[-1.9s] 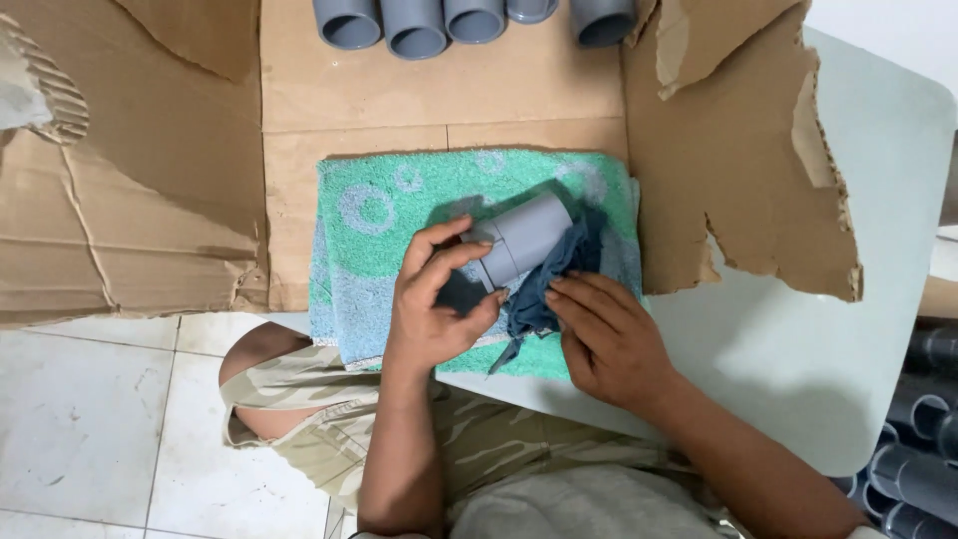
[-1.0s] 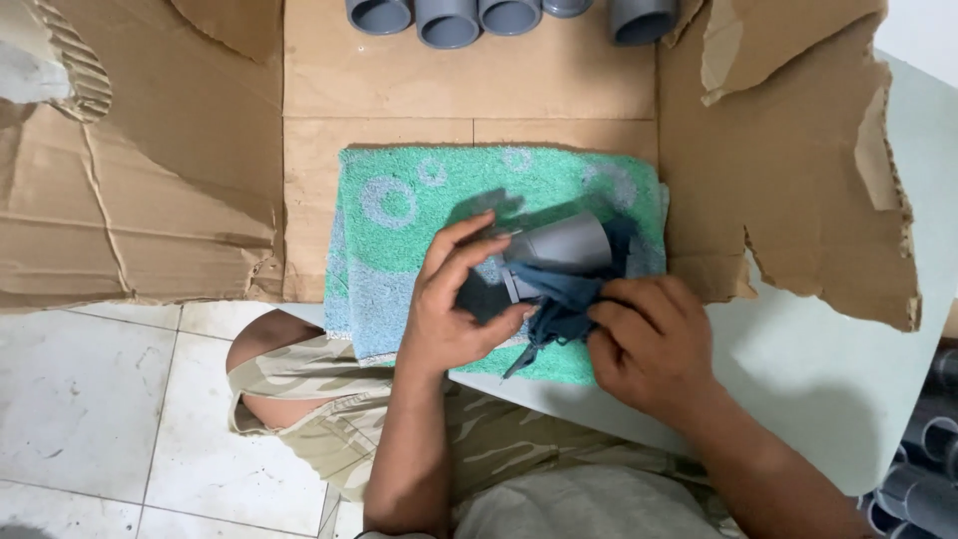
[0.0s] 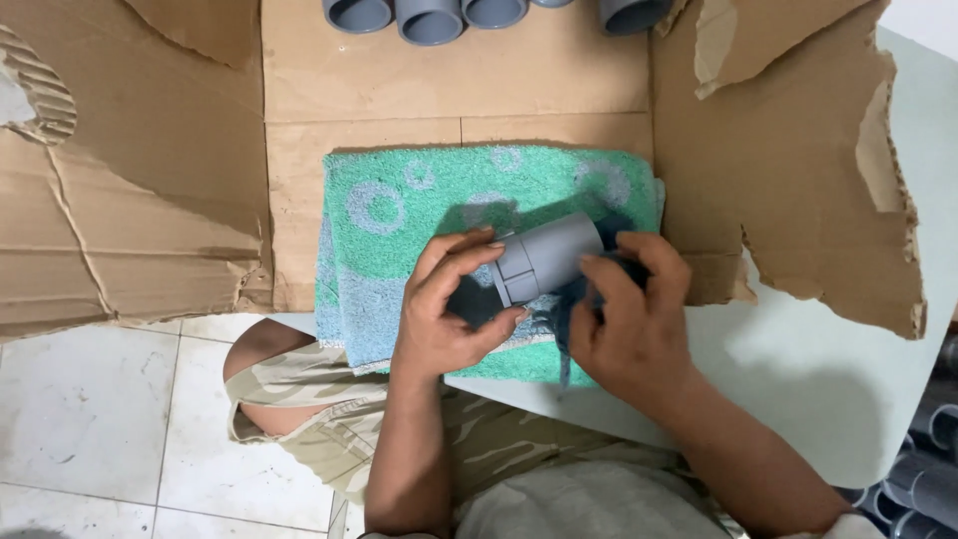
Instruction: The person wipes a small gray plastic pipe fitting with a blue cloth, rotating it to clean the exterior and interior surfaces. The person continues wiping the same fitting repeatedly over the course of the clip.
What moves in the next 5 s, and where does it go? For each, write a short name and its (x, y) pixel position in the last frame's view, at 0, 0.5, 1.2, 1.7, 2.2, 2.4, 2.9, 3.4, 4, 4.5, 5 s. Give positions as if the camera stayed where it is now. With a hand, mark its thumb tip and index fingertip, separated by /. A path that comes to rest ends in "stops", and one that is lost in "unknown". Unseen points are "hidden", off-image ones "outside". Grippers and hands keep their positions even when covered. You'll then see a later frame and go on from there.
dark blue cloth: (593, 292) (554, 270) (581, 282) (578, 286) (580, 276) (582, 277) (585, 284) (599, 273) (581, 274) (593, 283) (584, 274)
left hand: (522, 313)/(498, 250) (521, 313)/(497, 250) (517, 318)/(497, 251) (519, 318)/(503, 270) (519, 319)/(498, 263) (515, 321)/(499, 261) (517, 310)/(503, 270) (519, 311)/(497, 261) (509, 308)/(496, 265) (494, 316)/(499, 265) (516, 311)/(494, 252)
right hand: (597, 293)/(594, 261) (540, 287)/(557, 235) (547, 318)/(539, 295) (540, 321)/(529, 301) (541, 295)/(532, 266) (530, 319)/(509, 288) (599, 270)/(596, 236) (554, 314)/(553, 298) (534, 322)/(512, 289) (539, 344)/(529, 335) (545, 325)/(534, 301)

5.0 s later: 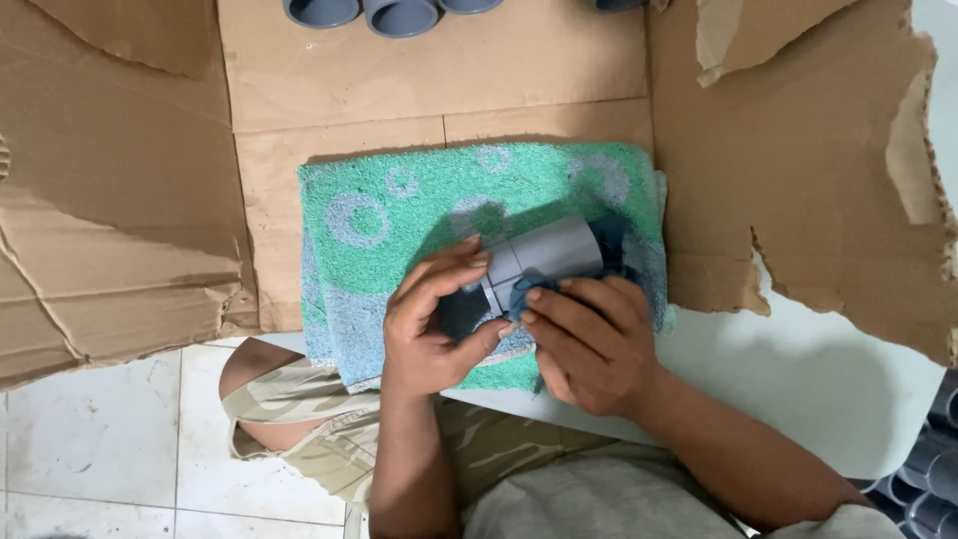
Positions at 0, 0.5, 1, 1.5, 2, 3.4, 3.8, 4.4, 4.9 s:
left hand: (514, 322)/(486, 263) (520, 333)/(500, 296) (507, 330)/(488, 281) (512, 340)/(497, 280) (513, 338)/(492, 265) (522, 323)/(499, 289) (525, 323)/(485, 249) (523, 324)/(500, 281) (525, 335)/(501, 281)
right hand: (544, 336)/(531, 312) (551, 320)/(538, 294) (528, 350)/(511, 330) (533, 335)/(523, 299) (525, 340)/(524, 339) (587, 285)/(580, 261) (568, 314)/(552, 291) (589, 273)/(588, 254) (590, 279)/(578, 251)

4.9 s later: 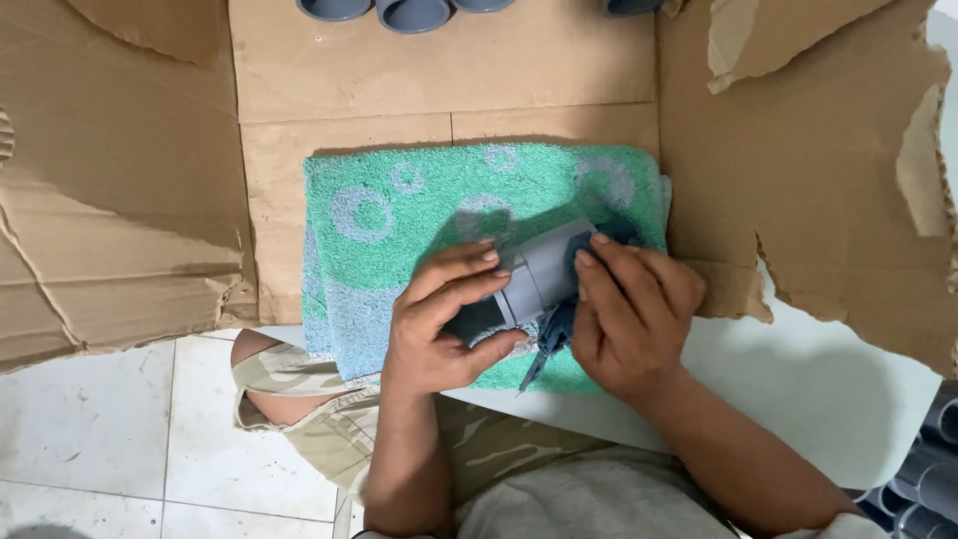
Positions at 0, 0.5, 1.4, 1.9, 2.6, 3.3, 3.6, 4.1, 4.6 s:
gray plastic pipe fitting: (542, 271) (542, 271) (537, 250) (541, 264) (539, 274) (550, 265) (535, 272) (524, 278) (513, 280)
dark blue cloth: (575, 290) (577, 299) (582, 276) (589, 276) (575, 282) (588, 279) (573, 293) (584, 280) (584, 271)
left hand: (524, 336)/(503, 281) (522, 332)/(501, 281) (519, 312)/(480, 251) (519, 327)/(496, 282) (528, 334)/(507, 293) (525, 335)/(507, 286) (523, 323)/(501, 278) (529, 338)/(462, 341) (513, 313)/(479, 247)
right hand: (591, 282)/(581, 253) (611, 272)/(600, 247) (550, 326)/(536, 311) (561, 326)/(544, 299) (582, 293)/(563, 271) (544, 331)/(524, 310) (594, 278)/(586, 248) (568, 321)/(575, 322) (563, 319)/(560, 313)

